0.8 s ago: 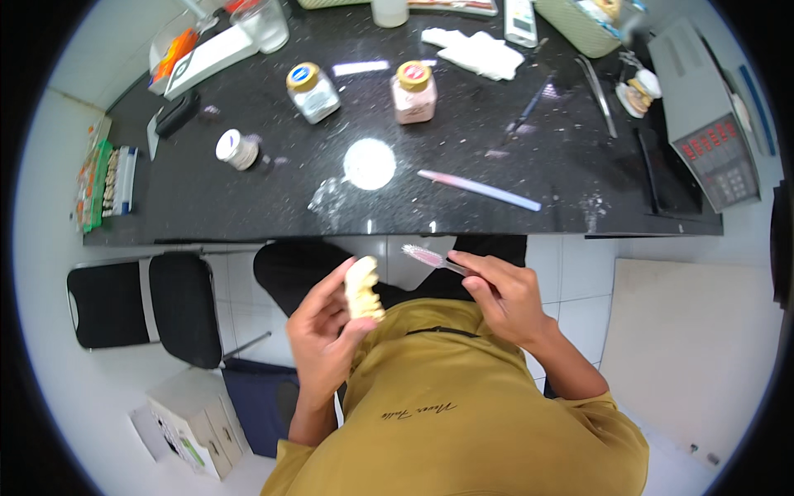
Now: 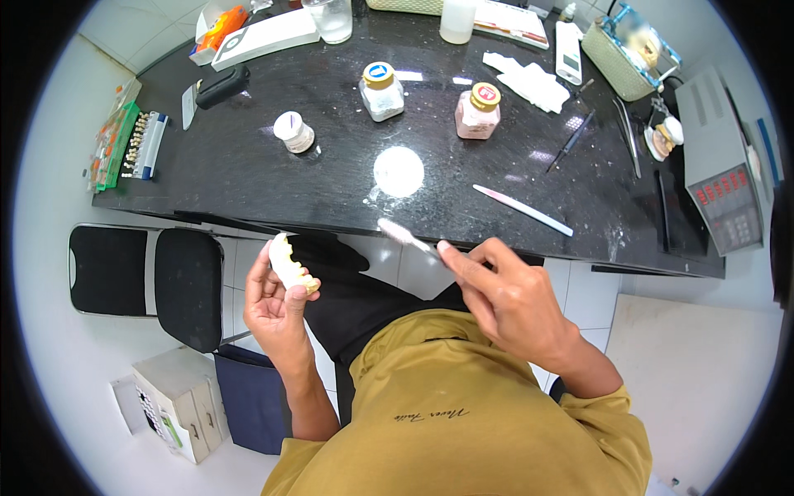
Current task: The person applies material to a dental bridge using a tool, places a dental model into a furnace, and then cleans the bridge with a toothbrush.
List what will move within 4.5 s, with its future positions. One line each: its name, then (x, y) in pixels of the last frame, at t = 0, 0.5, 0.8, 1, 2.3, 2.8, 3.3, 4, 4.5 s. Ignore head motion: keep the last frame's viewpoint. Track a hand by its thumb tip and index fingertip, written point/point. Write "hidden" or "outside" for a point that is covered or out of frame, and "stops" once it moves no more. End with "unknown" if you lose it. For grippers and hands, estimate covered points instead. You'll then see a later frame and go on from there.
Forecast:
yellow dental model: (290, 265) (244, 265) (244, 243) (276, 223) (395, 146) (395, 149) (388, 152) stops
red-handled toothbrush: (437, 254) (422, 202) (400, 305) (588, 197) (601, 195) stops
black smartphone: (680, 213) (680, 213) (680, 213) (680, 213) (669, 199) (678, 198) (677, 191) stops
left hand: (299, 276)/(268, 243) (241, 277)/(218, 252) (247, 255)/(227, 229) (279, 236)/(254, 201) (394, 157)/(374, 121) (393, 162)/(371, 123) (388, 163)/(368, 126) stops
right hand: (476, 269)/(455, 230) (451, 242)/(433, 208) (455, 304)/(432, 269) (598, 224)/(598, 203) (663, 215)/(683, 209) (665, 211)/(692, 205) (666, 209)/(694, 200) (662, 207)/(691, 205) (662, 207)/(689, 205)

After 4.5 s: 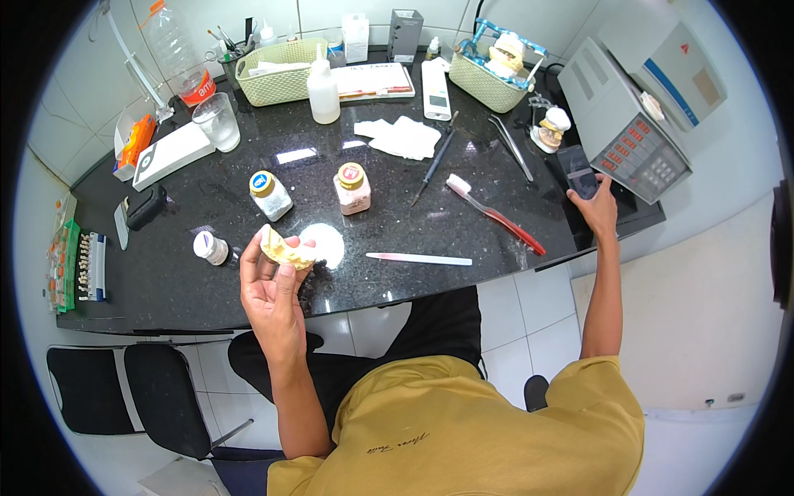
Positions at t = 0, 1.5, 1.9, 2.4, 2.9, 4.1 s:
yellow dental model: (287, 249) (306, 255) (307, 261) stops
red-handled toothbrush: (495, 213) (495, 213) (495, 213) (365, 269) (359, 285) (465, 228)
black smartphone: (578, 172) (578, 190) stops
left hand: (288, 261)/(267, 229) (317, 265)/(299, 249) (314, 272)/(298, 259) (316, 277)/(300, 271) (315, 275)/(280, 249) (324, 288)/(284, 255)
right hand: (570, 192)/(598, 177) (522, 233)/(525, 214) (518, 231)/(521, 219) (404, 284)/(375, 255) (407, 302)/(370, 273) (506, 246)/(500, 231)

